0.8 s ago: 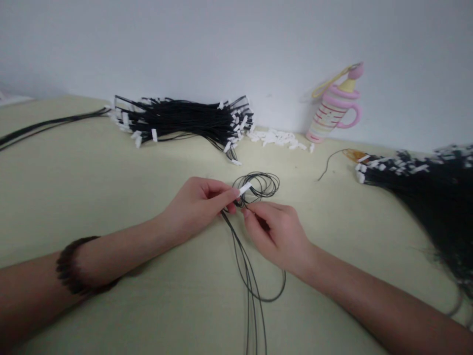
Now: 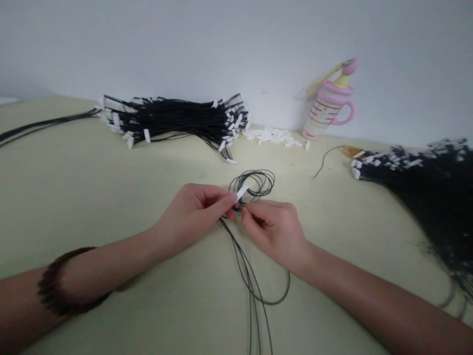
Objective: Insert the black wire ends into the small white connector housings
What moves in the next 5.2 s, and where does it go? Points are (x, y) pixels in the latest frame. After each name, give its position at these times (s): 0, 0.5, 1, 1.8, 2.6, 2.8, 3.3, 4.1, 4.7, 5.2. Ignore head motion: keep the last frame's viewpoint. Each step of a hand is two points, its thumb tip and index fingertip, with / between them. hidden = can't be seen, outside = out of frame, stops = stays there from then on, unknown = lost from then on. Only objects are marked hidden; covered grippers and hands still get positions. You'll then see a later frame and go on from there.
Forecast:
looped black wire harness with white connectors: (245, 194) (238, 181) (251, 229) (243, 192) (239, 186) (239, 188) (237, 188) (237, 188) (242, 193) (246, 198)
left hand: (238, 199)/(238, 215) (231, 180)/(231, 189) (226, 223)/(215, 244) (238, 197)/(235, 212) (234, 188)/(231, 203) (233, 188)/(231, 202) (233, 187)/(230, 200) (233, 187)/(232, 198) (236, 195)/(236, 208) (239, 204)/(238, 217)
right hand: (246, 215)/(248, 229) (246, 205)/(238, 207) (270, 197)/(261, 184) (232, 227)/(234, 238) (429, 94)/(404, 88) (374, 101)/(362, 104) (253, 213)/(248, 226) (251, 214)/(252, 228) (248, 214)/(250, 227) (245, 218)/(244, 228)

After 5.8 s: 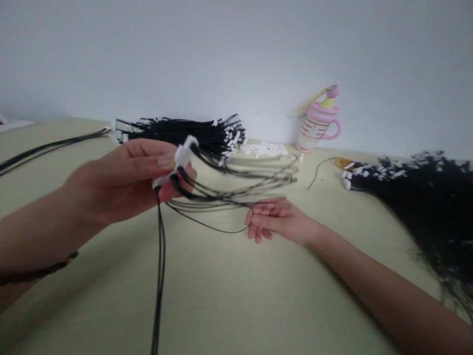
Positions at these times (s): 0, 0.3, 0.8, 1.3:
looped black wire harness with white connectors: (205, 177) (242, 245) (239, 206) (238, 199)
left hand: (184, 163)/(189, 178) (218, 248)/(215, 263) (234, 210)/(231, 227) (233, 205)/(235, 213)
right hand: (253, 222)/(248, 225) (262, 204)/(253, 193) (230, 237)/(233, 247) (223, 239)/(227, 247)

